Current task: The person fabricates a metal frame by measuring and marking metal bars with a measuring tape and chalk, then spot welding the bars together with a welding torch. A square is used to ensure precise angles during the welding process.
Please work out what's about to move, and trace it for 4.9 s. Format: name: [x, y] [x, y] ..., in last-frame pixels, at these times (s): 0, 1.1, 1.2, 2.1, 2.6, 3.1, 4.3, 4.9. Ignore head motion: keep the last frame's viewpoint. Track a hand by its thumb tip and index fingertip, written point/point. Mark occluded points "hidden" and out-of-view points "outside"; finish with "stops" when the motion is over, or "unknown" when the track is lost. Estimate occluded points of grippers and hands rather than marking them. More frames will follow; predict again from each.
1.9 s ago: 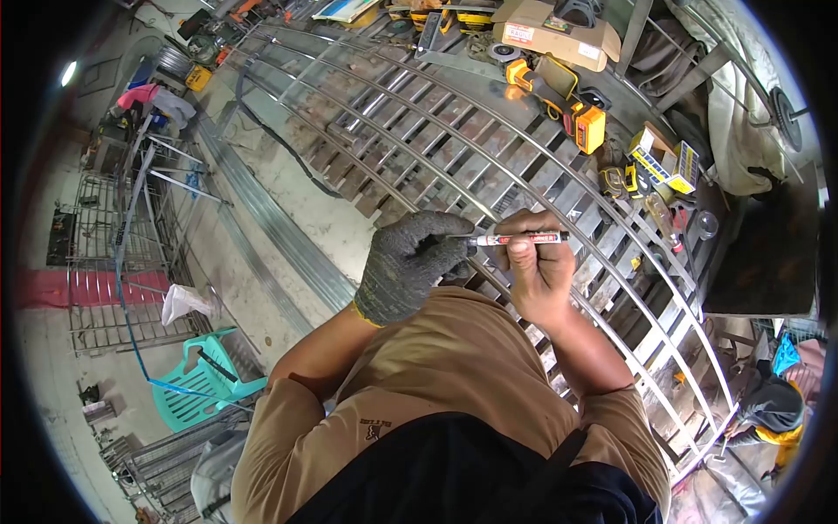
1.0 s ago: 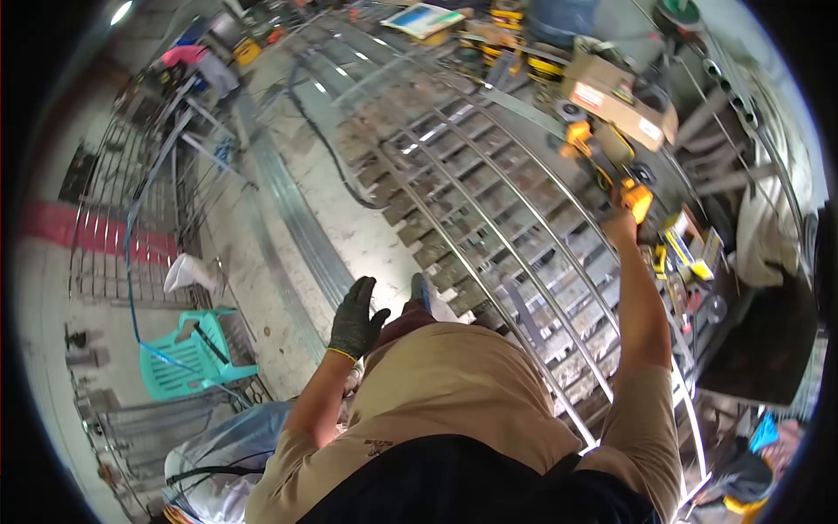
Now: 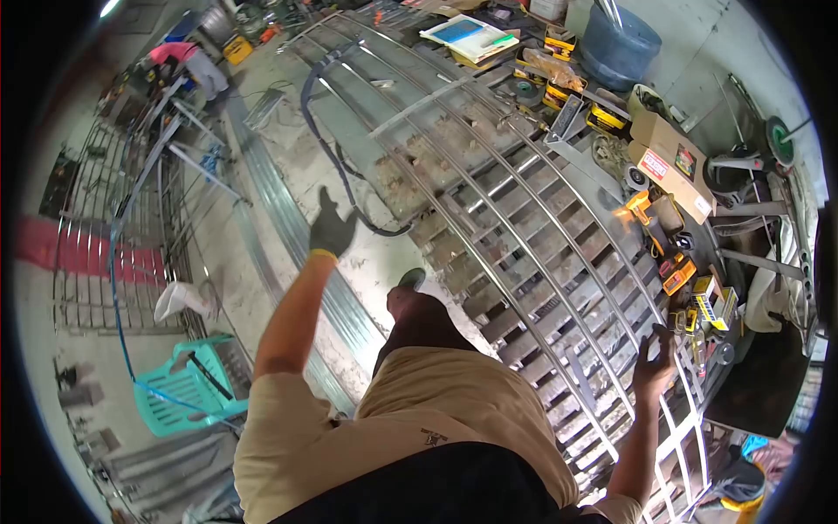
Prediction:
black welding torch with cable: [329, 59] [314, 51] [295, 64] [451, 349] [383, 315] [331, 305] [373, 447] [411, 497]
short flat metal bar: hidden hidden hidden outside outside [426, 3] [561, 285] [616, 347]
left hand: [356, 211]/[321, 185] [311, 66]/[305, 66] [299, 82]/[290, 80] [324, 63]/[326, 57] [397, 23]/[399, 26] [422, 22]/[429, 22] [495, 339]/[495, 331] [569, 395]/[568, 374]
right hand: [648, 338]/[657, 326] [445, 306]/[463, 278] [422, 286]/[441, 266] [451, 331]/[429, 336] [366, 313]/[369, 316] [322, 286]/[319, 287] [347, 419]/[348, 423] [386, 472]/[386, 476]

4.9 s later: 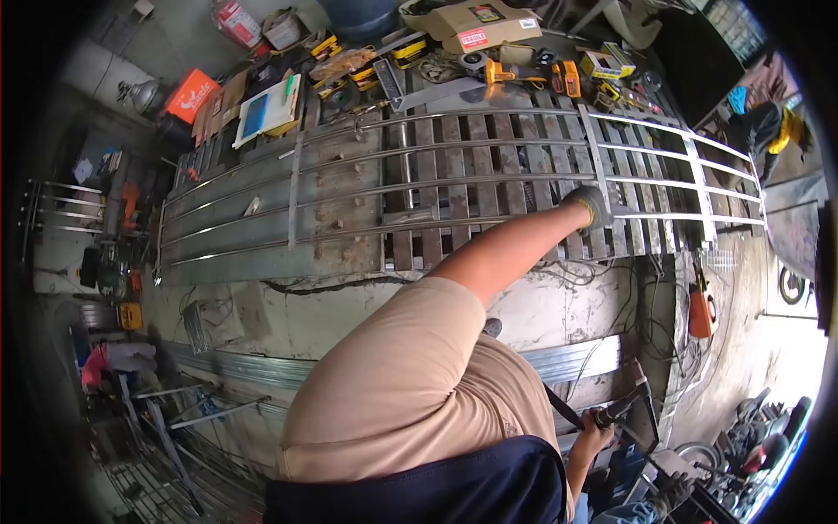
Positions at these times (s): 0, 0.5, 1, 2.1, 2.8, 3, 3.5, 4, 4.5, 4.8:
black welding torch with cable: [619, 405] [556, 320] [464, 177] [498, 223] stops
yellow and black tape measure: [608, 93] [608, 93] [608, 93] [608, 93] [612, 83] [651, 80] [664, 273] [633, 496] [615, 494] [582, 448]
left hand: [611, 220]/[593, 212] [412, 224]/[407, 219] [347, 199]/[348, 195] [455, 193]/[450, 183] [530, 215]/[519, 195] [544, 204]/[535, 185] [559, 189]/[566, 177] [574, 287]/[595, 279] [509, 127]/[509, 106] [389, 62]/[390, 66]
right hand: [587, 413]/[591, 415] [553, 335]/[558, 335] [481, 200]/[486, 197] [609, 104]/[616, 93] [616, 92]/[613, 70] [640, 83]/[649, 70] [675, 263]/[665, 258] [640, 488]/[649, 491] [621, 498]/[632, 479] [584, 449]/[592, 427]

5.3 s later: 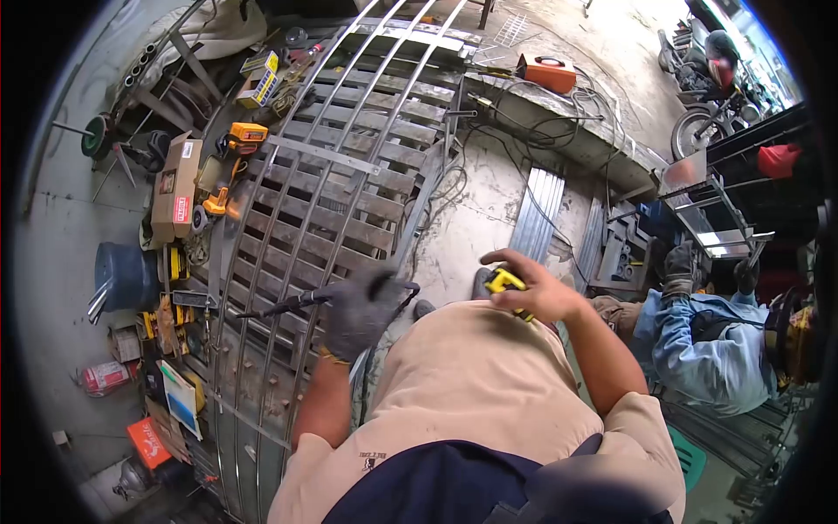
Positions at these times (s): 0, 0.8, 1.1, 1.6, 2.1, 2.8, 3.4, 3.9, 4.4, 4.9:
short flat metal bar: [323, 155] [323, 155] [323, 155] [325, 146] [342, 137] stops
yellow and black tape measure: [508, 290] [532, 296] [518, 250] [542, 141] [569, 161] [587, 234] [562, 245] [571, 238] [574, 222] [564, 210]
left hand: [395, 283]/[392, 270] [319, 235]/[319, 238] [324, 173]/[327, 176] [341, 111]/[342, 111] [351, 73]/[353, 77] [391, 91]/[393, 95] [383, 92]/[385, 94] [397, 83]/[397, 89] [380, 88]/[382, 91] [377, 104]/[378, 108]
right hand: [492, 299]/[484, 264] [504, 293]/[510, 292] [496, 251]/[491, 253] [523, 147]/[517, 157] [535, 156]/[537, 170] [554, 207]/[558, 221] [539, 215]/[532, 216] [547, 209]/[544, 216] [547, 196]/[547, 207] [528, 183]/[529, 193]

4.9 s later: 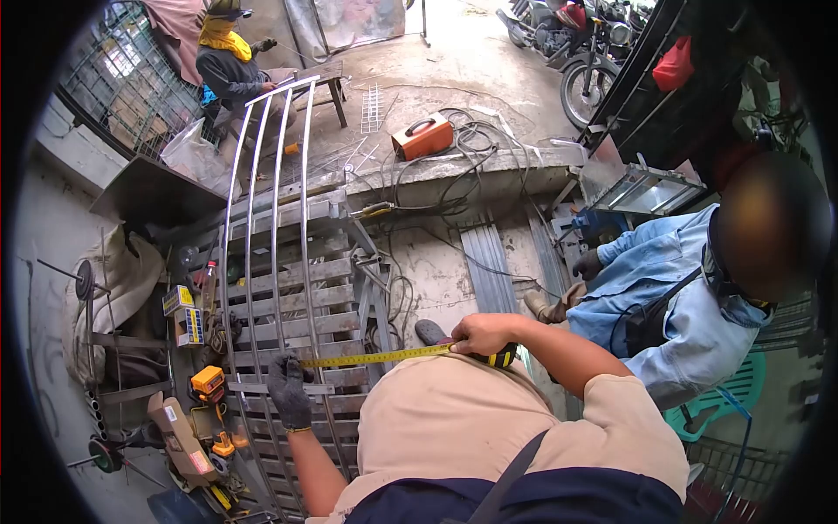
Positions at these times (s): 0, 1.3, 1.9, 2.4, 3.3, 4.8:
short flat metal bar: [276, 389] [271, 392] [280, 387] [279, 379] [276, 369] [273, 351]
yellow and black tape measure: [496, 355] [499, 360] [499, 357] [504, 370] stops
left hand: [292, 359]/[295, 358] [281, 377]/[250, 370] [294, 392]/[249, 384] [292, 383]/[249, 376] [288, 371]/[246, 366] [285, 353]/[242, 348]
right hand: [453, 350]/[460, 348] [459, 344]/[470, 346] [466, 343]/[476, 342] [463, 356]/[473, 355] stops

